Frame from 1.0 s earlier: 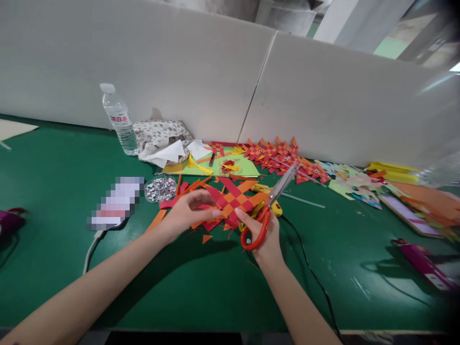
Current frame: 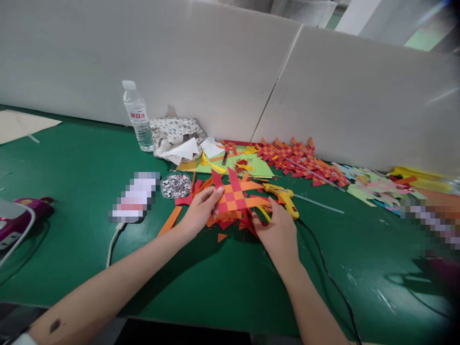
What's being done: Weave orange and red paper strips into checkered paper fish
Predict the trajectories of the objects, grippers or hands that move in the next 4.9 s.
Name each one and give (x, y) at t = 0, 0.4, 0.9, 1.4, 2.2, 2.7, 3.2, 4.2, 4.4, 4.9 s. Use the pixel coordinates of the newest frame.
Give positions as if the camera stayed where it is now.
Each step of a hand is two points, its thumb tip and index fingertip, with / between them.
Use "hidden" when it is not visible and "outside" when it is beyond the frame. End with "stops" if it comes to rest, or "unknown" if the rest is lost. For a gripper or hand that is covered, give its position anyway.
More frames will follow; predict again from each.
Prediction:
orange and red woven paper fish: (234, 196) (238, 217) (265, 213) (275, 209) stops
left hand: (224, 189)/(216, 205) (234, 207)/(220, 220) (228, 204)/(229, 208) (193, 181)/(196, 183) (173, 177)/(171, 182) unknown
right hand: (256, 212)/(265, 199) (250, 213)/(253, 200) (272, 214)/(282, 199) (285, 195)/(289, 193) (280, 203)/(283, 206) (281, 205)/(285, 206) (278, 204)/(281, 206) (273, 208)/(275, 210) (262, 214)/(261, 213) (261, 215)/(258, 209)

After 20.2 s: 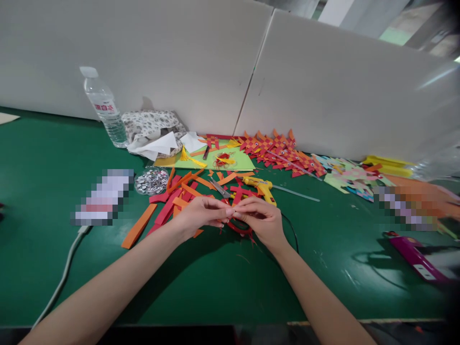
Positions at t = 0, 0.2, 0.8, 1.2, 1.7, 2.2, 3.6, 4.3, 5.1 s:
left hand: (235, 212)/(234, 212) (235, 213)/(233, 213) (234, 210)/(231, 212) (237, 211)/(230, 215) (237, 208)/(231, 211) (237, 208)/(235, 213) (236, 211)/(235, 214) (233, 205)/(231, 201) (231, 211)/(220, 205)

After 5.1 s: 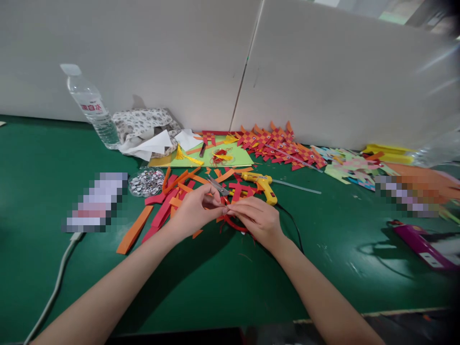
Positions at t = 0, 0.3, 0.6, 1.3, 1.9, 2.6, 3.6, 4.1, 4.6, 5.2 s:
left hand: (230, 209)/(218, 203) (229, 209)/(214, 204) (229, 208)/(213, 204) (227, 208)/(207, 203) (231, 207)/(214, 202) stops

